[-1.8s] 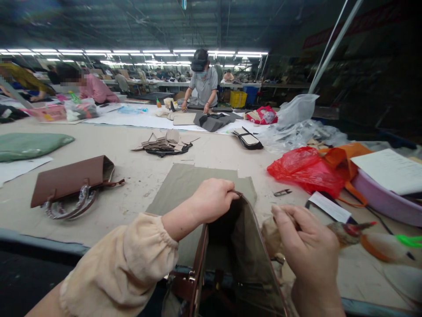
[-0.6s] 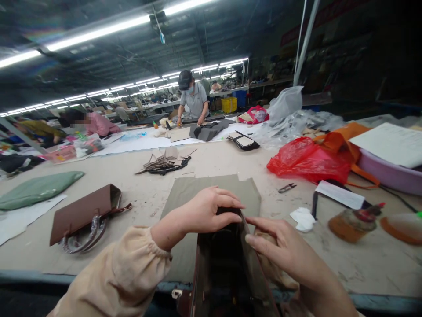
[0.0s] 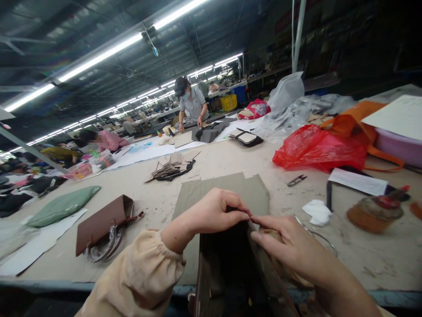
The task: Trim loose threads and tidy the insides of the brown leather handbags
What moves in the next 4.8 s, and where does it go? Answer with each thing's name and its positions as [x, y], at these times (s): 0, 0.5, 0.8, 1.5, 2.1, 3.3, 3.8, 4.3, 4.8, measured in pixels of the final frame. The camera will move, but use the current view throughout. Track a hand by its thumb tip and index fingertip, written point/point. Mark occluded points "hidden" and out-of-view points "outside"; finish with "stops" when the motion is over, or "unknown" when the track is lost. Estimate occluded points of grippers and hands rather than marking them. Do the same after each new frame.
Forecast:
brown leather handbag: [234, 273] [234, 271] [235, 271] [233, 269] [234, 269] [237, 265] [240, 261] [247, 279] [247, 269]
left hand: [247, 216]/[251, 220] [249, 219]/[250, 224] [246, 220]/[250, 224] [248, 221]/[249, 227] [239, 216]/[251, 223] [245, 211]/[243, 217] [245, 208]/[245, 181] [225, 189]/[233, 184] outside/[212, 284]
right hand: [256, 233]/[250, 235] [254, 233]/[252, 241] [255, 233]/[254, 242] [254, 233]/[254, 245] [255, 234]/[254, 243] [258, 231]/[242, 226] [258, 229]/[240, 220] [260, 230]/[246, 217] [257, 228]/[245, 216]

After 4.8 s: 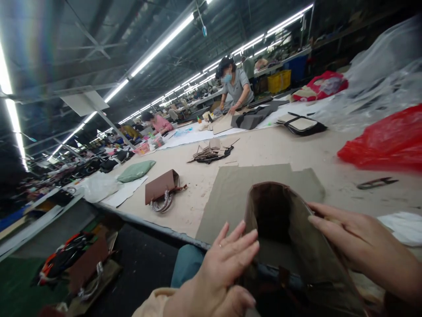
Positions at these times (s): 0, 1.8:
brown leather handbag: [290, 251] [204, 265]
left hand: [257, 308]/[259, 245] [179, 257]/[193, 254]

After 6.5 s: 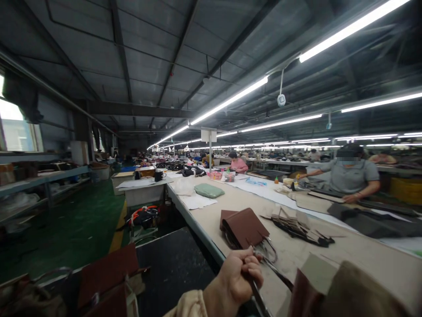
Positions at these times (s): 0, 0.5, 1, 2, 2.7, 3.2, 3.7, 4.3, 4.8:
brown leather handbag: [336, 295] outside outside outside outside outside outside outside outside
left hand: [252, 247]/[258, 251] [274, 248]/[282, 249] [311, 248]/[314, 251] outside outside outside outside outside outside

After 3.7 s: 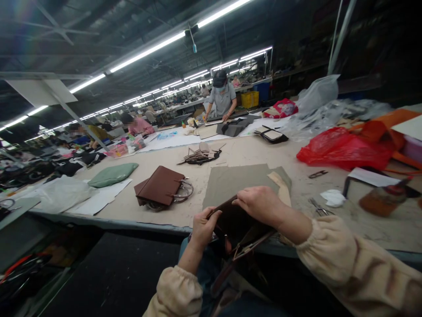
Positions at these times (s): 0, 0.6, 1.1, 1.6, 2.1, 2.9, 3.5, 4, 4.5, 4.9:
brown leather handbag: [241, 231] [240, 228] [240, 228] [241, 229] [241, 231] [249, 229] [250, 229] [249, 232] [250, 228] [247, 226]
left hand: [220, 212]/[222, 213] [220, 210]/[223, 204] [220, 211]/[223, 210] [221, 212]/[223, 211] [222, 214]/[224, 215] [227, 201]/[227, 207] [228, 201]/[227, 208] [229, 204]/[227, 208] [238, 195]/[234, 200] [238, 192]/[233, 198]
right hand: [236, 200]/[244, 202] [236, 197]/[242, 199] [236, 198]/[242, 200] [237, 197]/[243, 200] [237, 199]/[239, 198] [244, 201]/[240, 188] [247, 193]/[242, 185] [246, 192]/[247, 193] [246, 199]/[246, 182] [260, 196]/[261, 196]

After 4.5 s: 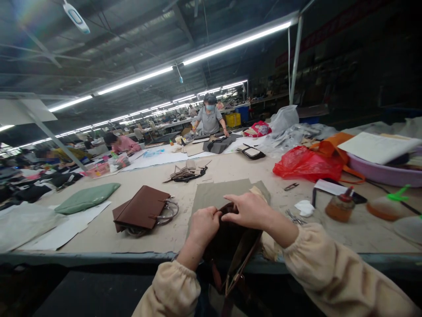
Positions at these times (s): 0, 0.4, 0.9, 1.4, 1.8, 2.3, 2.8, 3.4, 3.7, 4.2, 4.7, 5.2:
left hand: [219, 212]/[217, 218] [219, 210]/[216, 216] [220, 211]/[218, 217] [222, 212]/[218, 218] [222, 213]/[219, 219] [223, 215]/[220, 221] [227, 217]/[222, 217] [225, 212]/[223, 217] [228, 211]/[228, 208] [227, 208]/[225, 214] [229, 214]/[236, 206] [231, 213]/[227, 210]
right hand: [225, 217]/[226, 199] [238, 212]/[239, 213] [233, 209]/[240, 209] [236, 205]/[241, 209] [236, 204]/[242, 207] [237, 204]/[243, 207] [235, 204]/[237, 205] stops

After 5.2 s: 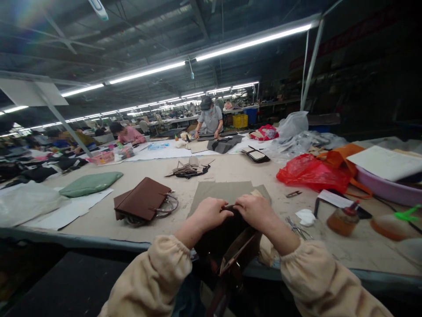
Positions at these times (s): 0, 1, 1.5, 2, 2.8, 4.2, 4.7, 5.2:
brown leather handbag: [228, 244] [226, 238] [218, 232] [215, 231] [216, 242] [213, 237] [212, 239] [213, 253]
left hand: [231, 213]/[228, 210] [228, 205]/[226, 207] [213, 203]/[210, 203] [194, 222]/[195, 221] [215, 219]/[215, 216] [213, 208]/[208, 211] [213, 210]/[209, 212] [215, 218]/[211, 220]
right hand: [236, 206]/[239, 209] [208, 304]/[201, 266] [218, 269]/[216, 258] [239, 241]/[237, 211] [240, 227]/[226, 211] [228, 216]/[223, 207] [229, 212]/[227, 216] [234, 226]/[229, 227]

